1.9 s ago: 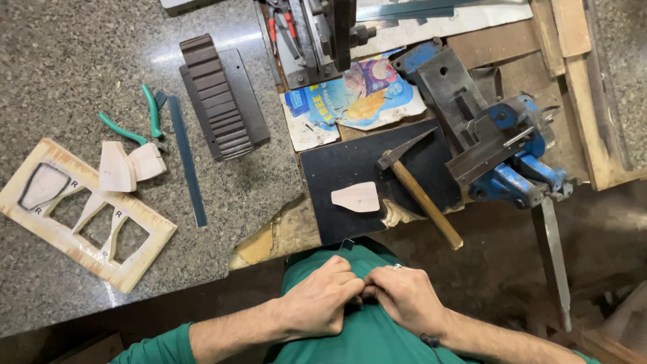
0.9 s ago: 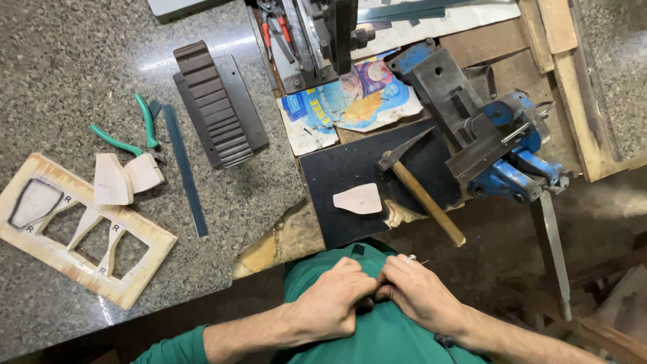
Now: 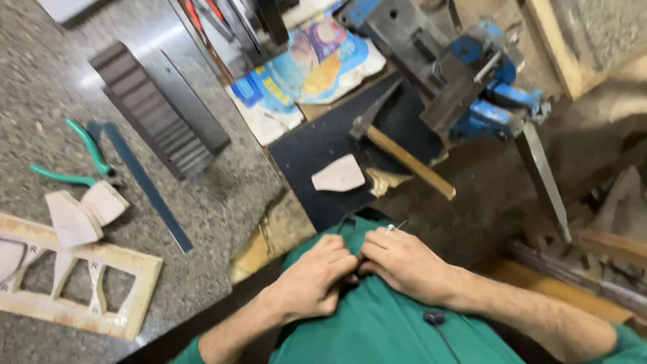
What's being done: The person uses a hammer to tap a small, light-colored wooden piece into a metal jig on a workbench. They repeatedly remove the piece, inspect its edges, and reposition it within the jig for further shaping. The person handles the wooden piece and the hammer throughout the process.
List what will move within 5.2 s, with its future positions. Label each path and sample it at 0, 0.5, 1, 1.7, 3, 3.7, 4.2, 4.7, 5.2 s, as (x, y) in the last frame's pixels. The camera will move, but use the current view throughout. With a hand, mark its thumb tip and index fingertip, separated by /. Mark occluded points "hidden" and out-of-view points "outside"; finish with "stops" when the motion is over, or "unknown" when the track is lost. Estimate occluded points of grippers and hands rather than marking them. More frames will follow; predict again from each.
bent blue steel strip: (359, 261) (292, 196) (296, 199) (340, 207) (311, 177) (347, 176) (344, 177) (340, 184) (339, 207)
small tapered light wooden piece: (340, 175) (348, 176) (349, 203) (365, 229) (346, 165) stops
left hand: (345, 282)/(345, 278) (265, 218)/(284, 214) (282, 234)/(294, 231) (338, 259)/(333, 241) (325, 220)/(323, 213) (342, 208)/(340, 187) (330, 216)/(338, 197) (332, 227)/(339, 206) (342, 217)/(338, 213)
right hand: (364, 270)/(367, 260) (362, 169)/(360, 142) (362, 221)/(359, 175) (368, 244)/(361, 206) (346, 184)/(346, 153) (367, 198)/(365, 189) (363, 193)/(357, 180) (370, 202)/(351, 193) (359, 208)/(347, 200)

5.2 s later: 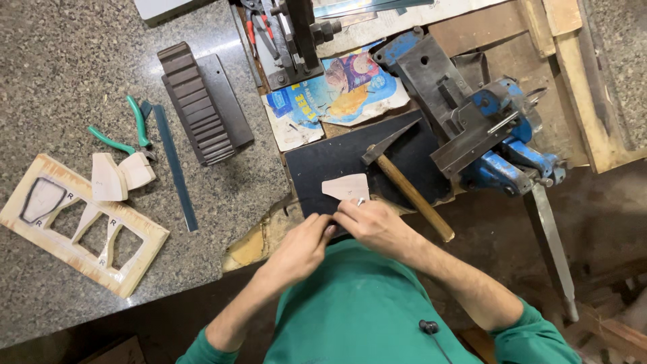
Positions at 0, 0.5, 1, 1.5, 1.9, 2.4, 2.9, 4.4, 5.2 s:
bent blue steel strip: (332, 220) (325, 213) (331, 212) (329, 225) (338, 237) (337, 239) (332, 227) (339, 264) (341, 242)
left hand: (332, 230)/(330, 227) (332, 234)/(329, 237) (334, 233)/(337, 232) (325, 264)/(332, 243) (335, 255)/(337, 248) (338, 252)/(335, 253) (330, 245)/(338, 248) (336, 276)/(338, 270) (323, 262)/(329, 259)
right hand: (349, 225)/(340, 215) (342, 232)/(337, 214) (345, 222)/(361, 195) (357, 248)/(346, 234) (363, 244)/(351, 230) (354, 254)/(346, 241) (347, 247)/(342, 235) (349, 279)/(347, 274) (346, 267)/(346, 262)

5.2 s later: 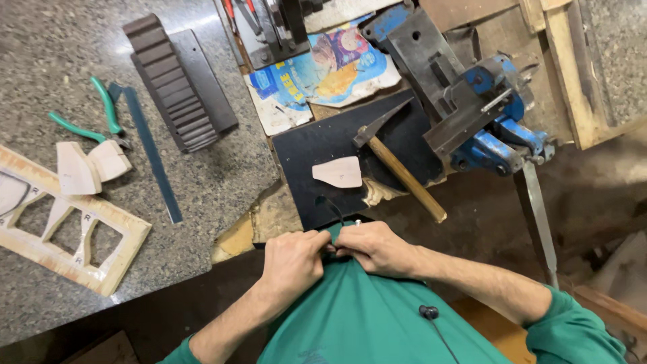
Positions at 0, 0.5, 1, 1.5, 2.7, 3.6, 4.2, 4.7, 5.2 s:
bent blue steel strip: (335, 231) (334, 236) (337, 225) (350, 211) (289, 171) (327, 190) (336, 191) (336, 191) (305, 167)
small tapered light wooden piece: (339, 173) (339, 173) (339, 173) (339, 173) (338, 172) (336, 223) (344, 226) (345, 226) (344, 200)
left hand: (317, 250)/(323, 247) (331, 254)/(326, 248) (323, 246)/(323, 248) (328, 236)/(331, 236) (274, 191)/(268, 182) (293, 233)/(287, 218) (300, 238)/(306, 217) (303, 237)/(309, 216) (289, 212)/(286, 185)
right hand: (341, 255)/(341, 250) (348, 259)/(346, 255) (345, 255)/(345, 251) (361, 244)/(349, 237) (344, 195)/(334, 157) (345, 239)/(343, 199) (354, 245)/(352, 203) (354, 249)/(353, 202) (354, 223)/(356, 183)

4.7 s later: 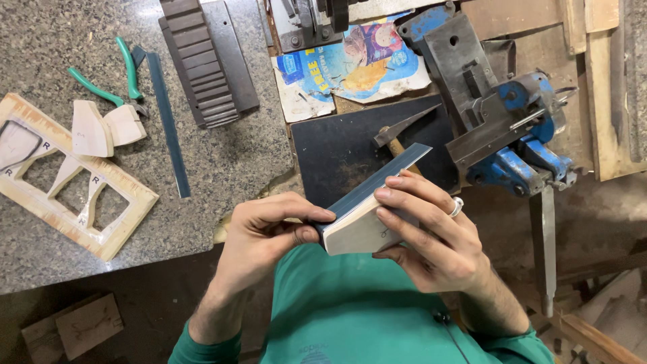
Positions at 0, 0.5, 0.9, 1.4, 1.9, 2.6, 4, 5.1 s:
bent blue steel strip: (359, 194) (325, 163) (309, 148) (261, 122) (226, 98) (236, 88) (240, 81) (242, 90)
small tapered light wooden piece: (362, 231) (358, 201) (347, 176) (354, 164) stops
wooden-handled hammer: (407, 164) (407, 164) (407, 164) (392, 158) (388, 151) (240, 142) (227, 137) (240, 138)
left hand: (316, 236)/(326, 215) (303, 207)/(304, 179) (302, 198)/(290, 169) (260, 163)/(248, 149) (246, 133)/(224, 134) (251, 123)/(229, 114) (252, 124)/(230, 109) (255, 129)/(233, 114)
right hand: (369, 256)/(378, 210) (367, 227)/(376, 187) (359, 185)/(365, 163) (398, 175)/(410, 150) (404, 168)/(417, 144) (296, 189)/(301, 160) (279, 178)/(274, 151) (283, 180)/(275, 152)

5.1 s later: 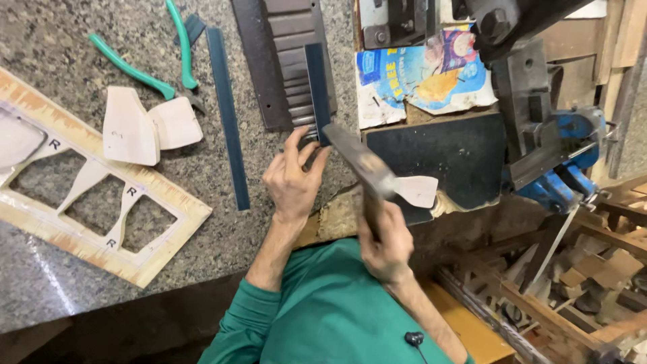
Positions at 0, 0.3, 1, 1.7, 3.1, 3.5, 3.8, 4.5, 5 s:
bent blue steel strip: (319, 99) (321, 90) (319, 88) (321, 81) (467, 246) (496, 270) (504, 274) (507, 261) (495, 255)
small tapered light wooden piece: (416, 191) (416, 191) (416, 191) (416, 191) (476, 289) (485, 307) (494, 309) (495, 292) (499, 289)
wooden-handled hammer: (372, 192) (371, 189) (373, 201) (361, 187) (512, 222) stops
left hand: (325, 148)/(305, 127) (325, 142)/(306, 125) (322, 140)/(302, 125) (323, 142)/(303, 122) (397, 265)/(408, 246) (431, 309)/(453, 300) (435, 309)/(468, 303) (457, 313)/(482, 289) (439, 275)/(441, 236)
right hand: (365, 218)/(388, 201) (365, 218)/(382, 200) (361, 221)/(376, 204) (354, 211)/(366, 185) (483, 301)/(529, 290) (488, 316)/(532, 305) (497, 321)/(538, 310) (489, 306)/(538, 286) (486, 296)/(544, 285)

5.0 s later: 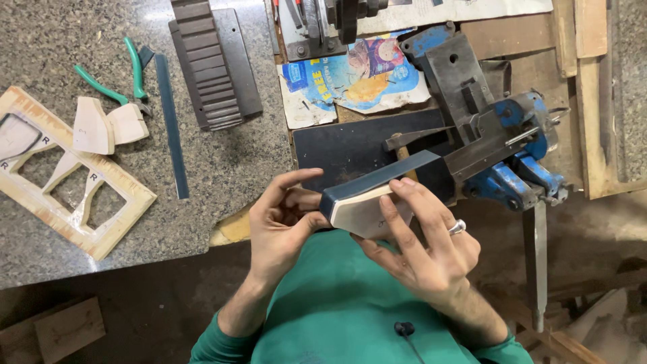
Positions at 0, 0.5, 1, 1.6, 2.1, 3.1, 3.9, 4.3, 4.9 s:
bent blue steel strip: (364, 184) (354, 167) (359, 147) (415, 151) (447, 86) (438, 80) (459, 55) (449, 164) (329, 168)
small tapered light wooden piece: (368, 214) (360, 194) (361, 185) stops
long steel lever of the blue bender: (536, 263) (536, 263) (536, 263) (536, 263) (491, 281) (485, 278) (483, 271) (536, 272) (536, 272)
left hand: (328, 214)/(317, 172) (324, 197)/(323, 180) (361, 185)/(363, 172) (400, 175)/(428, 166) (444, 97)/(449, 87) (435, 94)/(443, 89) (443, 77)/(461, 77) (414, 182)/(447, 184) (302, 184)/(309, 176)
right hand: (366, 228)/(385, 194) (358, 213)/(383, 185) (371, 189)/(370, 170) (466, 200)/(479, 178) (496, 318)/(507, 321) (503, 321)/(515, 322) (493, 313)/(505, 310) (473, 218)/(476, 187) (329, 206)/(317, 197)

